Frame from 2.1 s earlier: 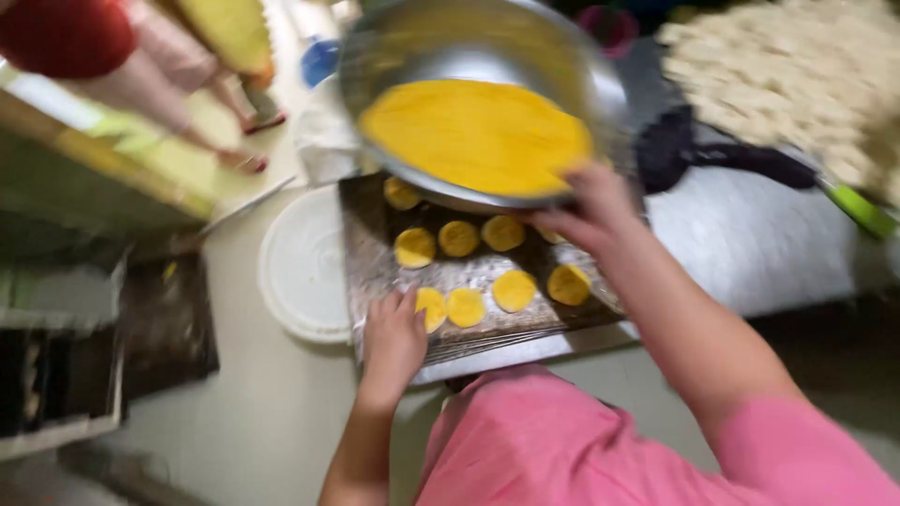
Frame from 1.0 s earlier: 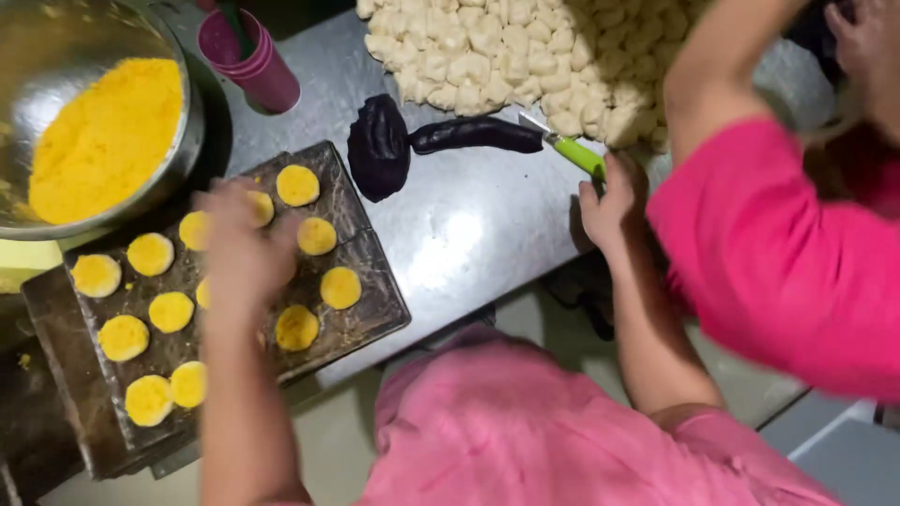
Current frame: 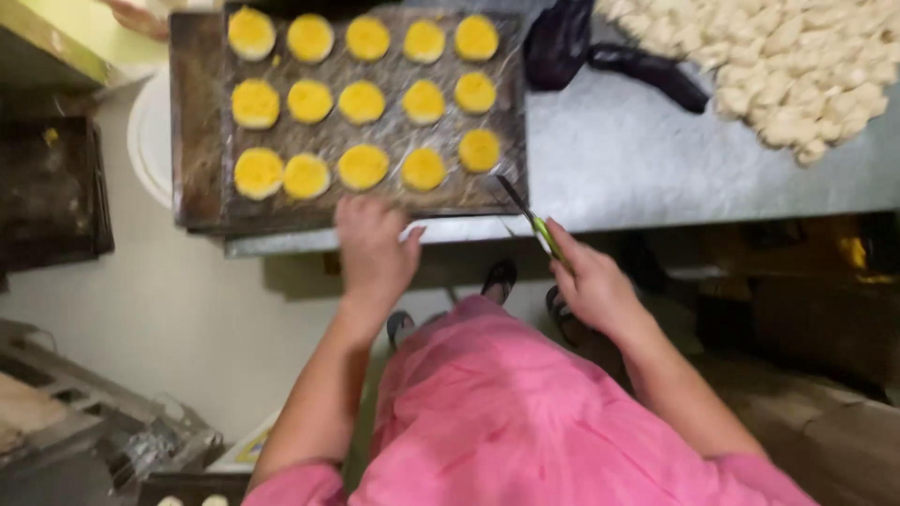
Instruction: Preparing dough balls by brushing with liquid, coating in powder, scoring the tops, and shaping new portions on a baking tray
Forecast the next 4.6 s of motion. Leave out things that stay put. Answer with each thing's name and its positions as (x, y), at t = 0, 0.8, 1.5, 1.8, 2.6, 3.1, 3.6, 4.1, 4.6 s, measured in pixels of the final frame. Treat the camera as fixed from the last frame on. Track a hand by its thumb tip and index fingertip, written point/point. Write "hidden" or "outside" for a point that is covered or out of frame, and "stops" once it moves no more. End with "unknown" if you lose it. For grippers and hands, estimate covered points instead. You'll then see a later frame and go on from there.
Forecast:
green-handled knife: (537, 228) (519, 198) (521, 122) (512, 95) (547, 30) (468, 43) (429, 32) (456, 114) (474, 147)
left hand: (421, 232)/(406, 227) (477, 183)/(468, 163) (455, 124)/(460, 114) (454, 112)/(469, 92) (474, 64)/(473, 40) (430, 70)/(419, 46) (415, 84)/(412, 54) (421, 143)/(410, 110) (421, 173)/(411, 154)
right hand: (557, 263)/(551, 222) (559, 236)/(534, 188) (553, 174)/(529, 125) (552, 158)/(531, 110) (574, 82)/(546, 47) (494, 101)/(470, 54) (472, 106)/(454, 54) (493, 168)/(471, 131) (510, 193)/(478, 146)

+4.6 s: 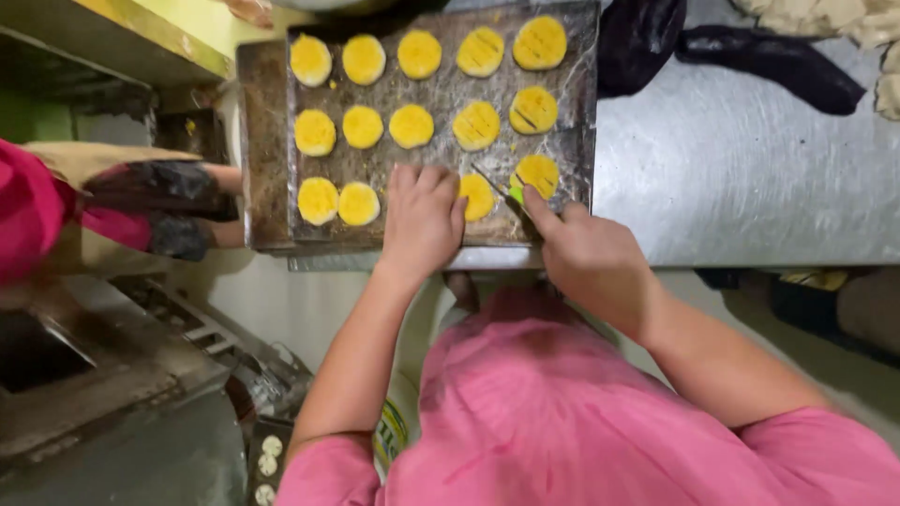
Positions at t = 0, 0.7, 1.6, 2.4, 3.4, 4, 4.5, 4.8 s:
green-handled knife: (512, 194) (479, 236) (415, 236) (448, 166) (442, 101) (378, 74) (355, 91) (362, 137)
left hand: (468, 201)/(459, 180) (464, 238)/(459, 214) (416, 234)/(402, 209) (401, 162)/(411, 142) (403, 91)/(399, 69) (365, 107)/(347, 71) (358, 114)/(346, 88) (352, 146)/(343, 127)
right hand: (556, 235)/(523, 184) (520, 288)/(492, 237) (457, 281)/(428, 231) (481, 202)/(457, 154) (469, 136)/(448, 84) (414, 114)/(393, 78) (392, 141)/(370, 91) (399, 182)/(379, 136)

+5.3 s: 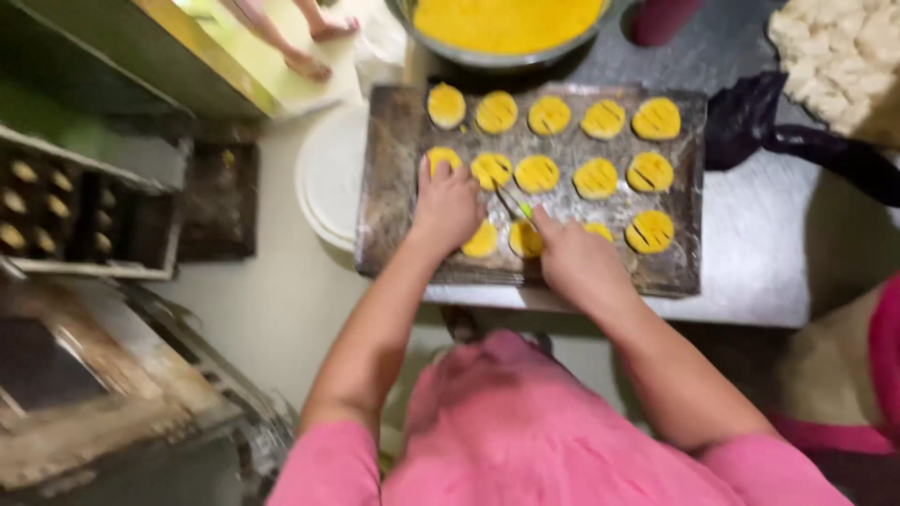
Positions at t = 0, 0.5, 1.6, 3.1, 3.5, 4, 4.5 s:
green-handled knife: (523, 209) (503, 242) (454, 244) (466, 202) (448, 128) (459, 131) (577, 169)
left hand: (479, 201)/(472, 180) (470, 261)/(467, 234) (443, 268)/(429, 233) (436, 191)/(433, 169) (432, 149)/(431, 122) (422, 124)/(425, 100) (410, 161)/(401, 135)
right hand: (549, 243)/(526, 197) (533, 290)/(517, 244) (483, 291)/(467, 249) (493, 242)/(475, 193) (479, 168)/(466, 130) (480, 172)/(470, 131) (591, 222)/(593, 175)

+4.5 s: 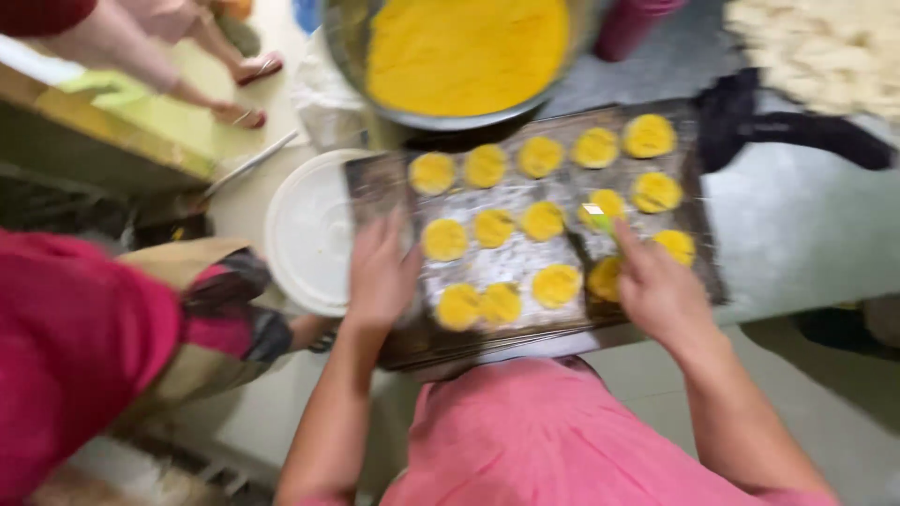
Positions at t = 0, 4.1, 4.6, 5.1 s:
baking tray of yellow-coated buns: (555, 225) outside outside outside
right hand: (627, 272)/(620, 226) outside outside (330, 486)/(321, 473)

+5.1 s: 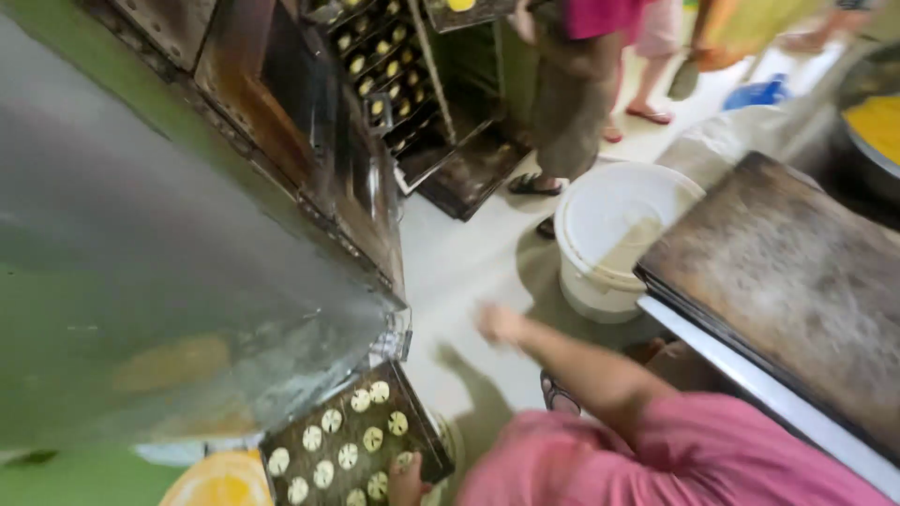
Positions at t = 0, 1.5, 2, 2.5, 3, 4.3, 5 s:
right hand: (480, 319)/(478, 311) outside outside outside outside outside outside

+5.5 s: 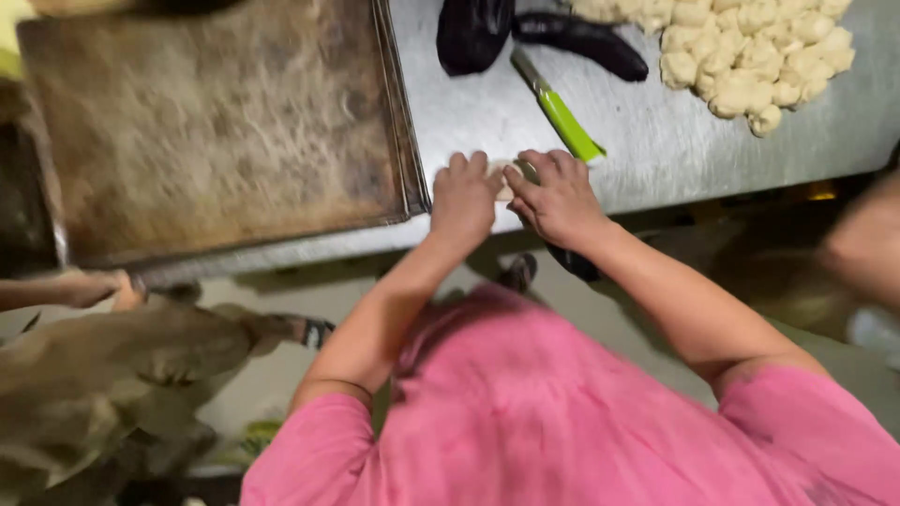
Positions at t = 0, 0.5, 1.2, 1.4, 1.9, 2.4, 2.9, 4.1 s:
pale dough ball: (501, 181) (508, 191) (338, 18) (343, 33) (339, 50) stops
pale dough ball: hidden hidden hidden hidden hidden (556, 175) (582, 207) (511, 210)
small piece of purple filling: hidden hidden (652, 87) (701, 148) (688, 214) (660, 189) (579, 198) hidden
left hand: (498, 190)/(499, 180) (484, 190)/(459, 167) (385, 55)/(345, 18) (454, 24)/outside outside (551, 181)/(557, 167) (565, 206)/(566, 186) (507, 210)/(509, 192)
right hand: (512, 207)/(508, 181) (545, 113)/(547, 84) (656, 93)/(658, 82) (693, 150)/(700, 136) (687, 214)/(673, 203) (659, 192)/(644, 177) (573, 213)/(584, 205) (525, 200)/(528, 193)

